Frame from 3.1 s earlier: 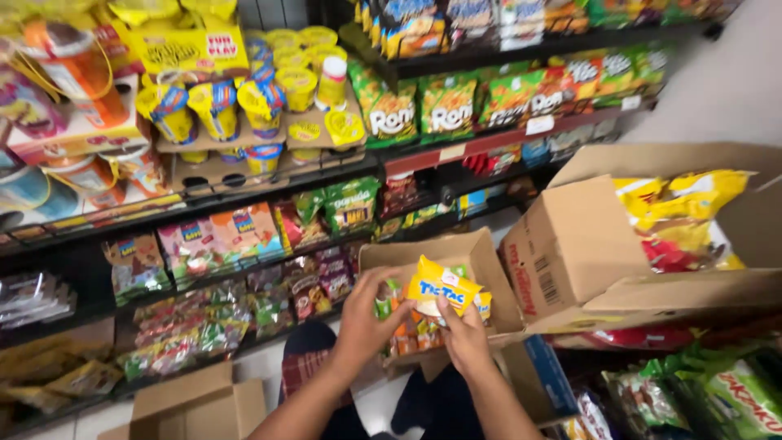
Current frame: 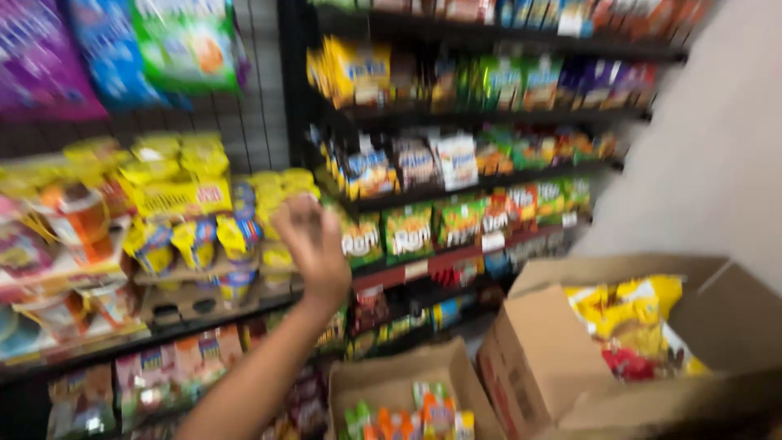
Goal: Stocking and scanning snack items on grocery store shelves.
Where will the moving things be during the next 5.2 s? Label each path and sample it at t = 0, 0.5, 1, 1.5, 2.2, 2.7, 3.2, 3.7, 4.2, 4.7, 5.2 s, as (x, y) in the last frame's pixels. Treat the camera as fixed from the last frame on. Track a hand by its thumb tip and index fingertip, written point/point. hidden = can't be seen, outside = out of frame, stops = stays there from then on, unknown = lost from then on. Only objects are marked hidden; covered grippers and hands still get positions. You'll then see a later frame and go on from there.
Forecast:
yellow TicTac snack packet: (463, 427) (463, 427) (449, 432) (432, 423) outside outside outside outside outside outside outside
left hand: (333, 221)/(314, 215) outside outside outside outside outside outside outside outside outside outside

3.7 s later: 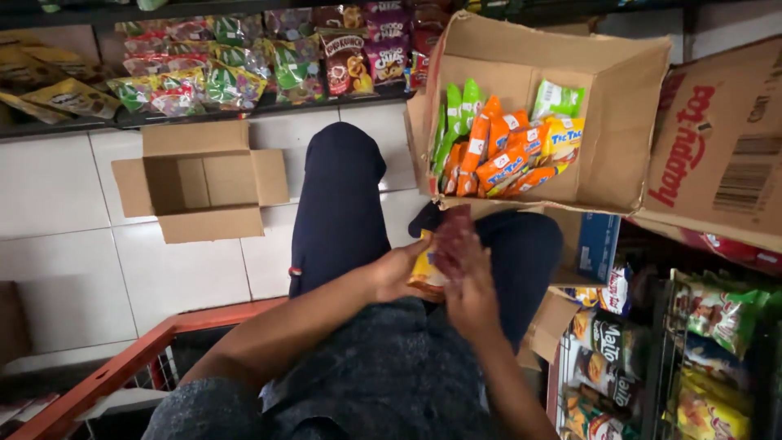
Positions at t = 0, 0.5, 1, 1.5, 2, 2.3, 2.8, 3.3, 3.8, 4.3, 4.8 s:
yellow TicTac snack packet: (426, 266) (428, 238) (425, 241) (377, 222) (265, 156) (321, 140) (392, 129) (379, 119) (376, 116) (374, 115) (381, 123)
red plaid cloth: (453, 246) (438, 281) (446, 218) (400, 207) (366, 194) (358, 216) stops
black handheld barcode scanner: outside outside outside outside outside outside outside outside (684, 40) (504, 163) (424, 197)
left hand: (428, 236)/(452, 255) (402, 203)/(434, 221) (418, 204)/(439, 210) (380, 185)/(427, 191) (203, 147)/(286, 123) (303, 136)/(325, 123) (399, 150)/(397, 116) (381, 137)/(379, 107) (374, 124)/(379, 100) (365, 125)/(372, 105) (364, 120)/(380, 112)
right hand: (455, 270)/(460, 243) (456, 305)/(444, 289) (447, 246)/(448, 210) (393, 247)/(396, 209) (366, 240)/(373, 206) (372, 243)/(375, 226) (588, 74)/(611, 66) outside (642, 111)/(635, 91) (488, 202)/(492, 186) (419, 222)/(430, 205)

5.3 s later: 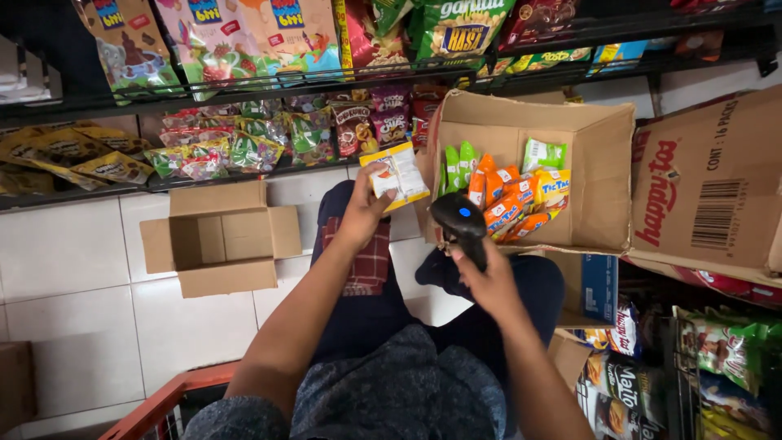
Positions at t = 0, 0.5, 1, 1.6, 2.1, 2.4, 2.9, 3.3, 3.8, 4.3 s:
yellow TicTac snack packet: (395, 176) (398, 177) (402, 177) (403, 178) (399, 175) (397, 177) (389, 179) (383, 184) (368, 179) (465, 240)
black handheld barcode scanner: (463, 226) (474, 175) (450, 175) (458, 174) (459, 180) (581, 112) (643, 29) (628, 28) hidden hidden
left hand: (395, 196)/(382, 165) (403, 208)/(382, 158) (408, 211)/(386, 157) (408, 205)/(390, 157) (407, 206)/(385, 157) (395, 190)/(378, 156) (394, 194)/(378, 166) (388, 193)/(379, 171) (373, 192)/(366, 164) (469, 254)/(466, 228)
right hand: (455, 253)/(462, 241) (482, 180)/(460, 170) (452, 190)/(451, 185) (457, 185)/(461, 181) (473, 184)/(452, 177) (570, 142)/(585, 125) (629, 45)/(651, 22) (606, 39)/(645, 18) (517, 288)/(530, 272) (568, 395)/(585, 386)

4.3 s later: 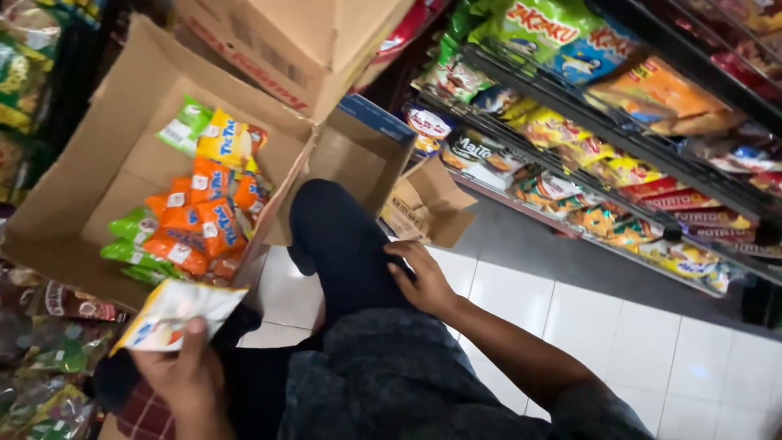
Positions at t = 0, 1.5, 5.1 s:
yellow TicTac snack packet: (178, 318) (184, 268) hidden
left hand: (198, 320)/(165, 309) (209, 289)/(193, 265) unknown
right hand: (392, 267)/(390, 250) (314, 263)/(304, 233) unknown

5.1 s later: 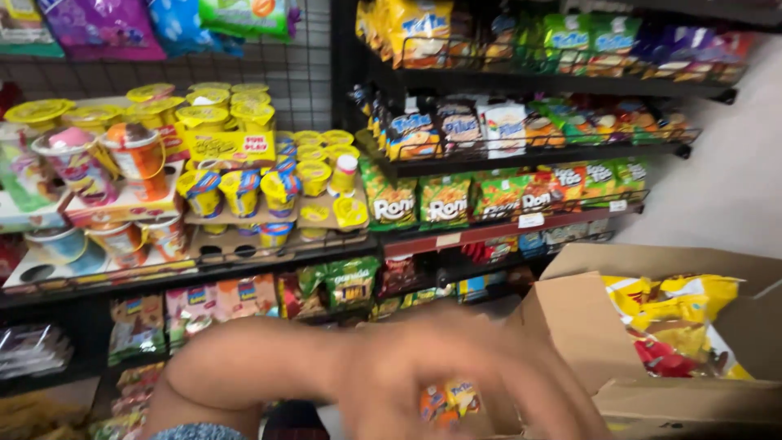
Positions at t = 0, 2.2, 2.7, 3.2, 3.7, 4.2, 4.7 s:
yellow TicTac snack packet: (462, 397) (462, 397) (462, 397) (463, 387) (475, 409) (478, 375) outside
left hand: (484, 397)/(492, 381) outside outside/(399, 435) outside/(340, 438) (340, 439)/(338, 437) (341, 435)/(339, 433) outside

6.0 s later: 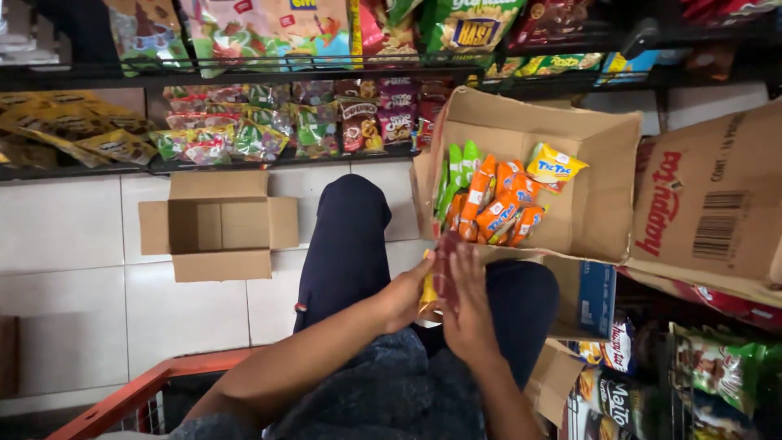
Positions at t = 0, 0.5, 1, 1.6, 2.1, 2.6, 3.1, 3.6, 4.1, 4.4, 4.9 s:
yellow TicTac snack packet: (429, 295) (436, 271) (454, 269) (457, 258) (434, 298) (328, 198) (400, 173) (411, 177) (410, 176) (394, 177) (376, 177)
red plaid cloth: (448, 266) (453, 324) (471, 298) (434, 313) (443, 262) (413, 247) (369, 274) stops
black handheld barcode scanner: (640, 35) (640, 35) (640, 35) (640, 35) (640, 35) (640, 35) (640, 35) (672, 44) (675, 90) (585, 240) (434, 258)
left hand: (427, 253)/(455, 270) (411, 231)/(442, 247) (439, 253)/(428, 236) (419, 247)/(443, 256) (423, 245)/(446, 253) (290, 173)/(322, 170) (395, 191)/(390, 166) (403, 194)/(399, 169) (400, 192)/(400, 167) (388, 183)/(395, 169) (382, 177)/(394, 164)
right hand: (446, 294)/(462, 254) (461, 340)/(448, 319) (479, 309)/(470, 279) (432, 331)/(431, 299) (436, 288)/(444, 251) (417, 274)/(414, 245) (562, 166)/(590, 163) (659, 32)/(649, 58) (643, 158)/(627, 145) (535, 243)/(548, 223) (428, 279)/(438, 263)

